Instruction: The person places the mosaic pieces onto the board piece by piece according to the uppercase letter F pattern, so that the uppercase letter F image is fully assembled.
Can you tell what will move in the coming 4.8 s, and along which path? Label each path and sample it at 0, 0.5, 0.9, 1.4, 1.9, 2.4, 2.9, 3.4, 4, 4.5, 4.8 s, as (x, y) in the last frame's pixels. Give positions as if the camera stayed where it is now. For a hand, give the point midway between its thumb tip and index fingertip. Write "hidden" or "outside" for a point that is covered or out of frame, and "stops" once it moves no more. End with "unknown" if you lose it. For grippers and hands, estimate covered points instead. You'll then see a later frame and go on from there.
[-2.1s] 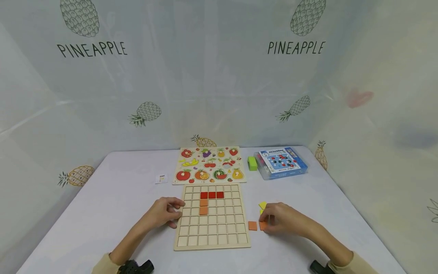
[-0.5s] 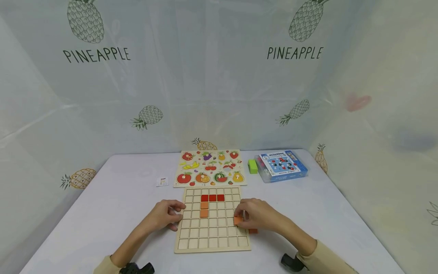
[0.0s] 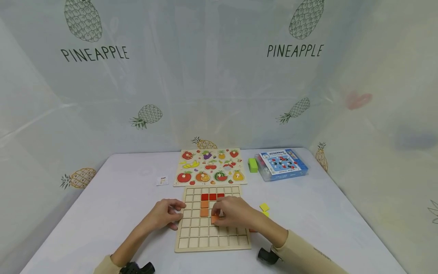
orange square mosaic tile: (215, 220) (205, 220) stops
right hand: (214, 223) (204, 224) (203, 225) (202, 225) (210, 219) (233, 220) (251, 228) (254, 232) (254, 232) (255, 231) (251, 227)

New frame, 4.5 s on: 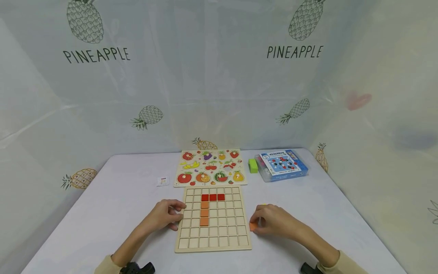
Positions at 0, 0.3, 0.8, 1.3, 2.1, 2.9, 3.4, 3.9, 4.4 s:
orange square mosaic tile: (253, 226) (251, 222) (235, 224) (216, 228) (205, 230) stops
right hand: (254, 232) (251, 227) (235, 227) (215, 232) (202, 234) (203, 235) (223, 224) (254, 212) (265, 211)

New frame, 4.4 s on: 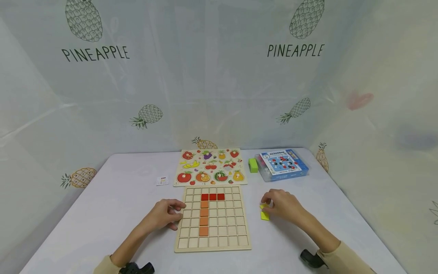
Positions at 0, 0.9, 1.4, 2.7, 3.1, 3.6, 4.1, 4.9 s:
yellow square mosaic tile: (263, 206) (267, 204) (267, 204) (243, 205) (230, 207) (218, 211) (213, 212) (213, 213)
right hand: (265, 211) (272, 209) (271, 209) (246, 209) (231, 211) (219, 215) (213, 216) (214, 216)

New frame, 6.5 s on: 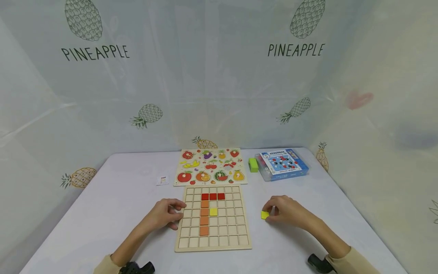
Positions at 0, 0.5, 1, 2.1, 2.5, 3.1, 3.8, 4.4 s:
yellow square mosaic tile: (265, 215) (265, 214) (265, 215) (251, 212) (240, 211) (225, 211) (222, 212) (221, 212)
right hand: (267, 220) (267, 220) (268, 220) (253, 216) (241, 216) (225, 215) stops

